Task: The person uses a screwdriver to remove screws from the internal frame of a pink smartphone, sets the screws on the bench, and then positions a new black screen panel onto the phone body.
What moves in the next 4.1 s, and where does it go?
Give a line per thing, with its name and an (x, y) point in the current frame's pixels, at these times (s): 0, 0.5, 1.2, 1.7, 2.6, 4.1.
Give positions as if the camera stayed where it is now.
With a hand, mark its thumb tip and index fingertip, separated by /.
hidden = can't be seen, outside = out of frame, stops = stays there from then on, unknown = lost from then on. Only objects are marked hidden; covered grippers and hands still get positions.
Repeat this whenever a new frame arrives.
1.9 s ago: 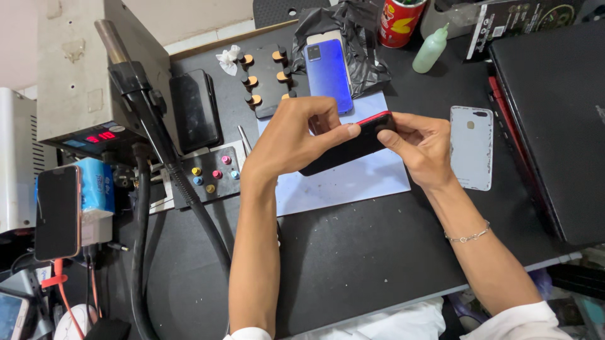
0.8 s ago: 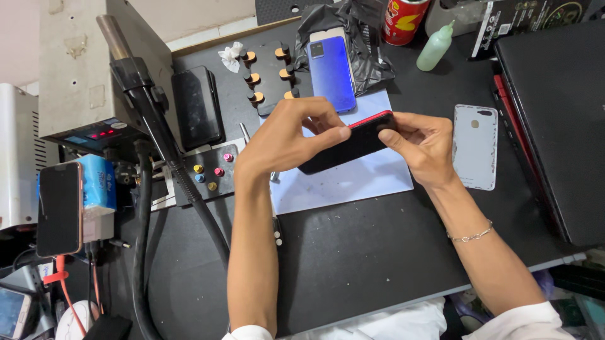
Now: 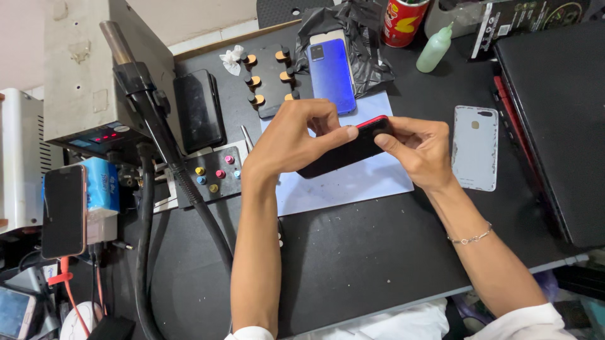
red-edged smartphone with black screen: (344, 148) (345, 148) (343, 146) (345, 143) (346, 146) (350, 137)
left hand: (354, 132)/(328, 138) (352, 133)/(334, 136) (334, 139)/(348, 129) (316, 146)/(328, 134) (345, 135)/(313, 146) (322, 138)/(325, 131)
right hand: (379, 139)/(377, 121) (379, 138)/(377, 120) (380, 138)/(378, 118) (385, 131)/(383, 111) (384, 133)/(381, 114) (392, 125)/(389, 107)

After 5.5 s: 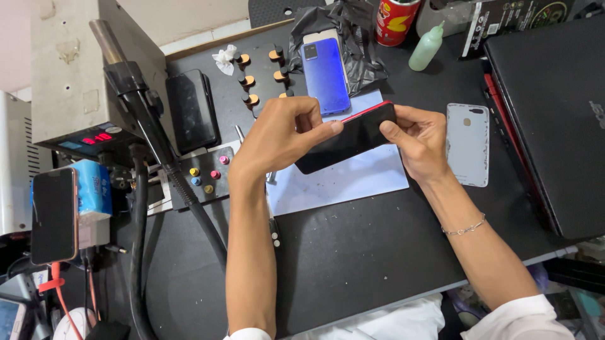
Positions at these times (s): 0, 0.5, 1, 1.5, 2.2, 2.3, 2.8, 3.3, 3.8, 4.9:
red-edged smartphone with black screen: (346, 139) (342, 136) (342, 144) (341, 140) (342, 141) (343, 143) (345, 144) (341, 149) (343, 150) (338, 156)
left hand: (339, 126)/(308, 139) (312, 138)/(314, 130) (344, 127)/(301, 142) (318, 135)/(313, 134) (320, 136)/(317, 133) (328, 136)/(316, 139) (335, 134)/(324, 134) (353, 120)/(313, 138) (340, 137)/(332, 135) (357, 117)/(324, 130)
right hand: (383, 126)/(378, 109) (384, 124)/(380, 106) (377, 128)/(373, 110) (382, 126)/(377, 108) (382, 125)/(378, 107) (381, 128)/(378, 108) (380, 124)/(377, 108) (377, 126)/(371, 111) (379, 127)/(376, 112) (370, 133)/(366, 117)

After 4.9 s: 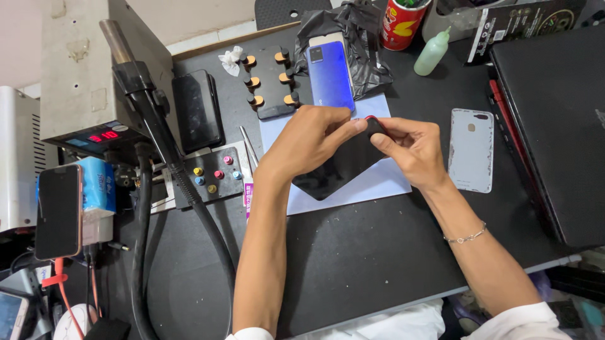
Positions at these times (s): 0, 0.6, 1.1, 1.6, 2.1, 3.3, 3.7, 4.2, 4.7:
red-edged smartphone with black screen: (342, 160) (345, 155) (350, 153) (350, 155) (358, 161) (361, 164) (359, 164) (362, 166) (359, 170)
left hand: (363, 122)/(329, 134) (357, 128)/(332, 132) (338, 131)/(340, 127) (341, 126)/(336, 127) (354, 145)/(351, 138) (361, 133)/(350, 140) (349, 135)/(353, 134) (343, 128)/(348, 128) (355, 134)/(344, 136)

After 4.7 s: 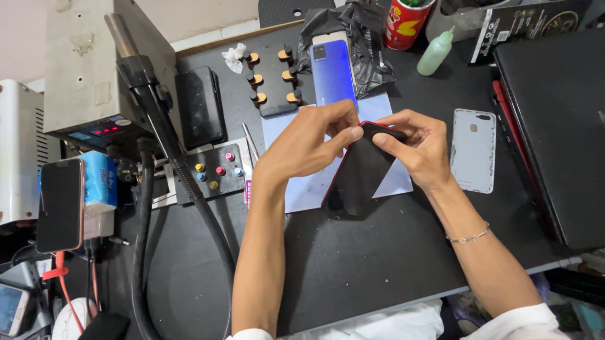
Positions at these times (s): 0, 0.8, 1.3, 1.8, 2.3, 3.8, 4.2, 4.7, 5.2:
red-edged smartphone with black screen: (362, 168) (373, 162) (368, 163) (366, 163) (373, 160) (368, 165) stops
left hand: (360, 132)/(349, 133) (346, 121)/(348, 121) (357, 120)/(357, 120) (356, 116)/(357, 118) (351, 150)/(357, 111) (347, 127)/(347, 128) (323, 155)/(317, 138) (351, 139)/(344, 133) (349, 138)/(338, 136)
right hand: (377, 139)/(377, 125) (383, 129)/(380, 121) (384, 133)/(381, 126) (381, 130)/(379, 125) (385, 130)/(384, 126) (376, 140)/(377, 132) stops

